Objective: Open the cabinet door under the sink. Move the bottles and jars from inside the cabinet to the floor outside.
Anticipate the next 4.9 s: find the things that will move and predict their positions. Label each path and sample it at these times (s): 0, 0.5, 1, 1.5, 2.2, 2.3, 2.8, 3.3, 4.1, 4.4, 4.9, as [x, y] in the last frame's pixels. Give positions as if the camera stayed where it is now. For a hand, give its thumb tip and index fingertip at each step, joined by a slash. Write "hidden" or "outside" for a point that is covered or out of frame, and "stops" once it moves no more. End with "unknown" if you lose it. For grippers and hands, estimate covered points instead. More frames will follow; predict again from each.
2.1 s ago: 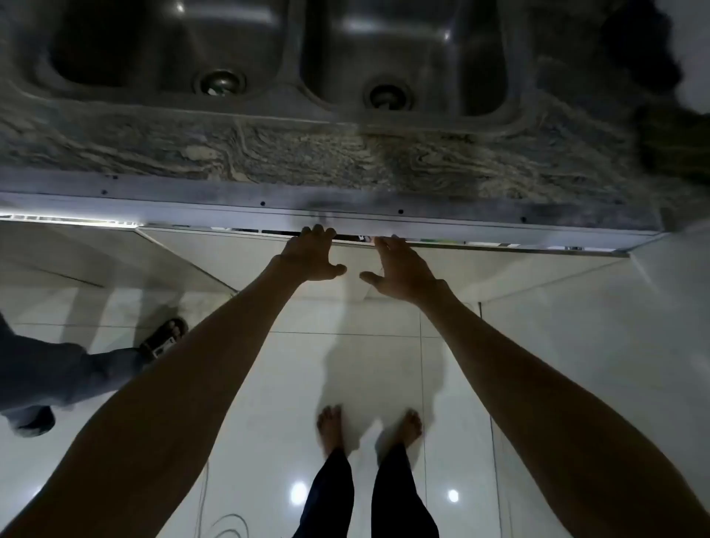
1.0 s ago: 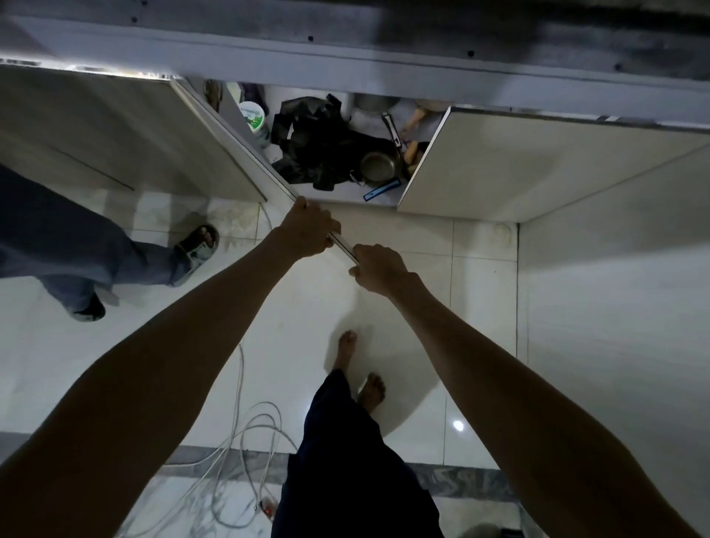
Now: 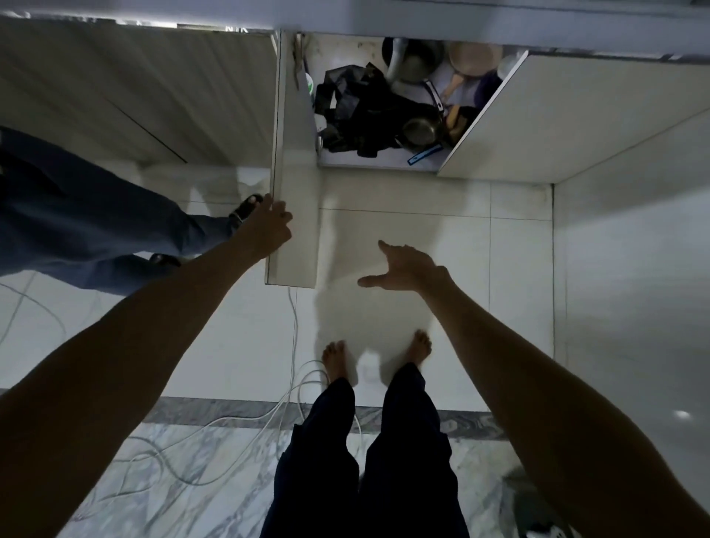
light wood-grain cabinet door: [294, 166] [285, 188] [285, 188] [285, 188] [285, 188] [285, 188] [285, 188] [285, 188] [285, 188] [285, 188] hidden
light cabinet door with white inside: [577, 116] [577, 116] [577, 116] [585, 118] [621, 157] [627, 163] [641, 182] [657, 206] [627, 171] stops
left hand: [262, 245]/[278, 231] [398, 214]/[400, 164] [559, 116]/[546, 53] [565, 85]/[559, 38] [560, 143]/[552, 136] [573, 172]/[562, 163] [659, 285]/[616, 248] [617, 243]/[599, 200] [539, 143]/[515, 127] [493, 145]/[476, 123] [501, 119]/[484, 92]
right hand: [359, 283]/[381, 241] [455, 220]/[491, 173] [602, 103]/[638, 57] [592, 64]/[599, 45] [600, 123]/[589, 139] [604, 152]/[598, 158] [668, 240]/[663, 221] outside [553, 151]/[569, 142] [502, 139]/[514, 129] [507, 114]/[519, 101]

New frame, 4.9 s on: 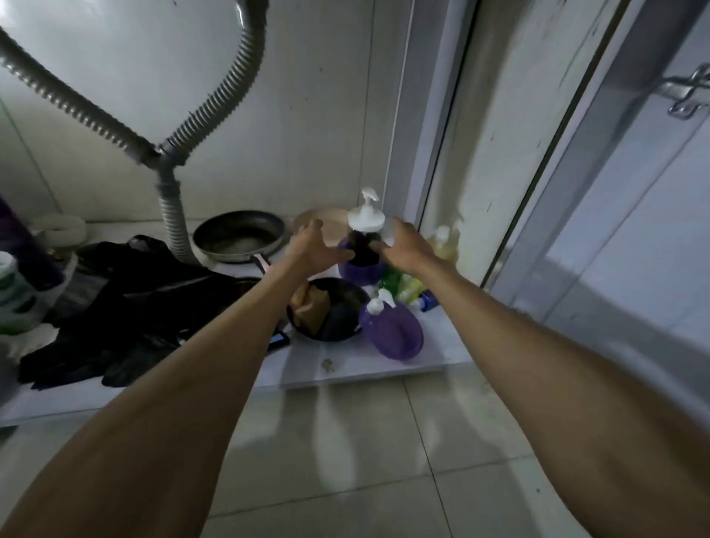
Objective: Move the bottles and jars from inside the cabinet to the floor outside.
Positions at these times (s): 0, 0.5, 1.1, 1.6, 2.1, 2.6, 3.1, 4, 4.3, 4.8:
dark pump bottle with white lid: [365, 235] [365, 235] [361, 238] [361, 239] [428, 228] [529, 352] [515, 378] [505, 383] stops
left hand: [360, 251]/[323, 225] [392, 217]/[344, 180] [368, 231]/[331, 204] [372, 238]/[357, 222] [445, 222]/[425, 198] [550, 347]/[547, 307] [536, 387]/[531, 331] [471, 319]/[470, 284] [425, 275]/[417, 243] [392, 279]/[383, 269]
right hand: [369, 244]/[384, 226] [404, 199]/[430, 173] [352, 189]/[377, 171] [367, 197]/[370, 192] [449, 160]/[458, 151] [569, 288]/[580, 281] [552, 340]/[559, 333] [511, 303]/[521, 278] [461, 257]/[474, 231] [425, 245]/[440, 215]

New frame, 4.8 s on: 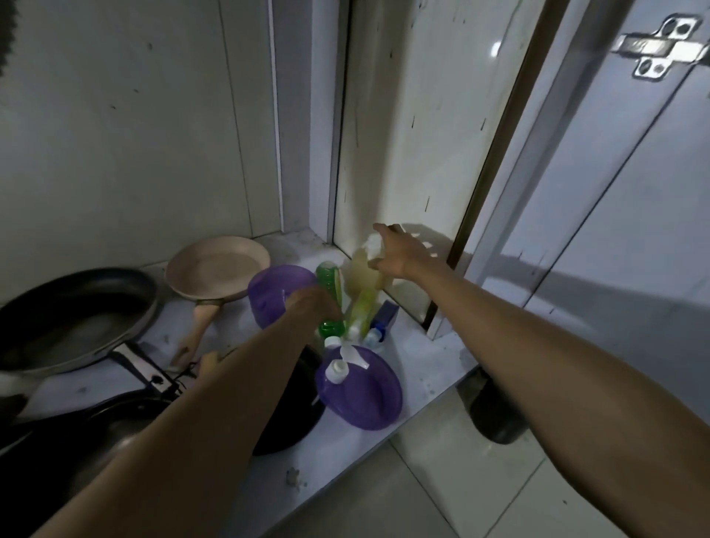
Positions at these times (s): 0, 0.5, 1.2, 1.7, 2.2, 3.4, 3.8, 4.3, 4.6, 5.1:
green dish soap bottle: [330, 300] [332, 290] [341, 258] [381, 290] [467, 405] [591, 459] [594, 448] stops
pale yellow pump bottle: [365, 270] [364, 272] [386, 265] [439, 323] [525, 448] [633, 512] [631, 506] stops
left hand: [339, 317]/[321, 305] [342, 325]/[327, 324] [344, 264]/[326, 270] [404, 250]/[374, 251] [520, 382]/[477, 349] [667, 430]/[598, 428] [600, 437]/[566, 408] [421, 333]/[401, 313] [365, 328]/[349, 307] [360, 343]/[344, 340]
right hand: [369, 265]/[374, 223] [369, 259]/[364, 244] [399, 227]/[392, 232] [442, 276]/[457, 279] [541, 405]/[544, 384] [668, 490]/[671, 478] [664, 418]/[664, 387] [476, 344]/[474, 308] [403, 339]/[394, 310] [375, 356]/[370, 329]

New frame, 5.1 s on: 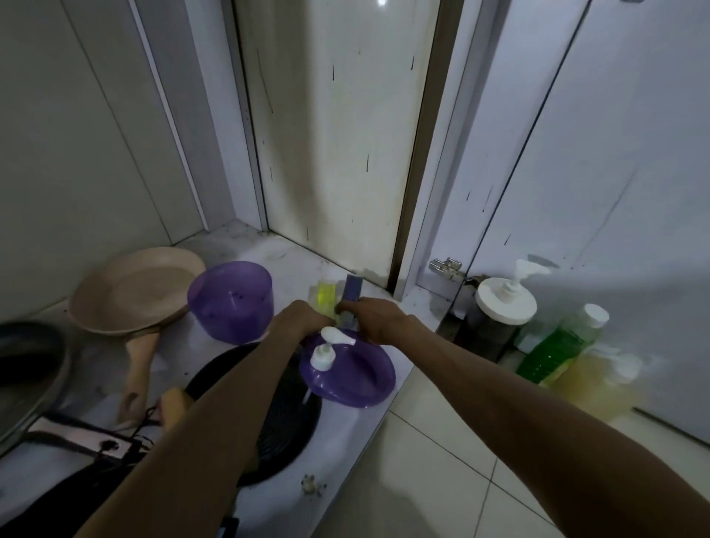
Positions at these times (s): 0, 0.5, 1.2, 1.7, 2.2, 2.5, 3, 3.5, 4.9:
small yellow bottle: [325, 300] [330, 292] [456, 363] [650, 447] [660, 439] [661, 436] [652, 433] stops
small blue bottle: [351, 294] [365, 293] [533, 399] outside [705, 457] [686, 445] [679, 449] stops
left hand: [335, 325]/[316, 327] [322, 296]/[310, 309] [478, 353]/[463, 324] [676, 439]/[663, 403] [681, 413]/[676, 405] [704, 412]/[705, 410] [700, 386]/[707, 341] [494, 268]/[471, 218] [241, 318]/[237, 316]
right hand: [353, 334]/[340, 308] [385, 307]/[376, 300] [565, 388]/[575, 390] outside outside outside outside [510, 298]/[520, 233] [318, 361]/[335, 354]

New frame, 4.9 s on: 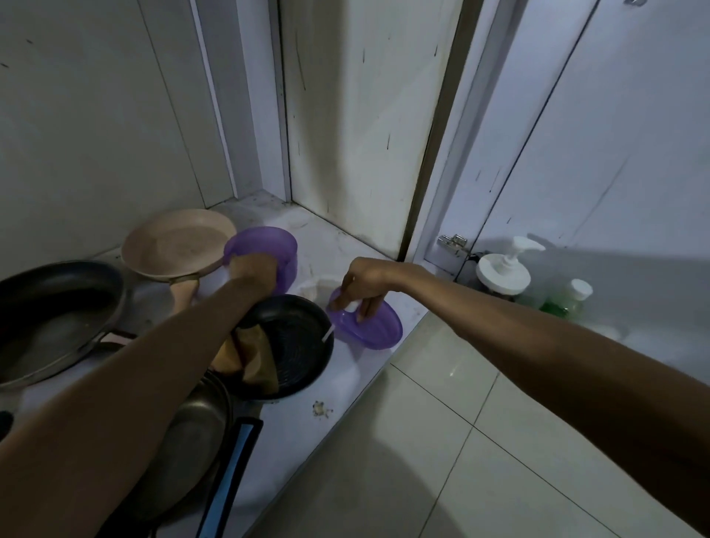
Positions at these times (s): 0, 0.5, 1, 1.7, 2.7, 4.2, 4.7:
purple plastic tub: [263, 257] [388, 281] [469, 355] [502, 369] [504, 384] stops
purple lid with white pump: [365, 318] [463, 358] [575, 419] [598, 427] [590, 429] stops
orange and pink sponge: [226, 355] hidden hidden hidden [223, 342] [472, 330] [490, 357]
worn yellow and maroon sponge: [257, 358] hidden hidden hidden [258, 358] [529, 336] [525, 370]
left hand: [268, 272]/[264, 271] [398, 290]/[392, 282] [478, 371]/[477, 369] [517, 414]/[508, 381] [241, 378]/[232, 310] [504, 339]/[456, 315] [533, 391]/[495, 329]
right hand: [334, 308]/[348, 306] [443, 339]/[452, 339] [557, 408]/[557, 405] [565, 381]/[587, 395] [269, 377]/[274, 316] [541, 317]/[529, 296] [535, 356]/[530, 350]

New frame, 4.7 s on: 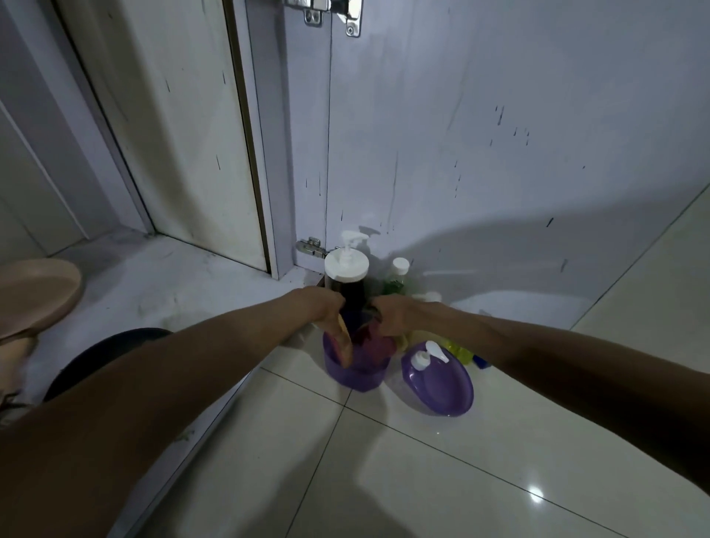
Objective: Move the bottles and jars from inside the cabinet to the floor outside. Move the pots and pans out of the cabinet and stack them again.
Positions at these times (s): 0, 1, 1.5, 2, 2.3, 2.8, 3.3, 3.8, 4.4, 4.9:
black frying pan with blue handle: [109, 361] [109, 361] [109, 361] [135, 376] [166, 365] [140, 381] [159, 436] [275, 462] [314, 446] [307, 434]
left hand: [361, 360]/[343, 315] [201, 344]/[189, 284] [73, 374]/[7, 323] [53, 495]/[22, 484] outside outside outside outside outside outside/[252, 522]
right hand: [373, 330]/[373, 325] [255, 322]/[238, 293] [158, 406]/[117, 346] [145, 438]/[112, 427] [194, 411]/[158, 417] [185, 422]/[158, 429] [216, 464]/[181, 469] [321, 497]/[297, 487] [352, 476]/[328, 474] [354, 453]/[317, 461]

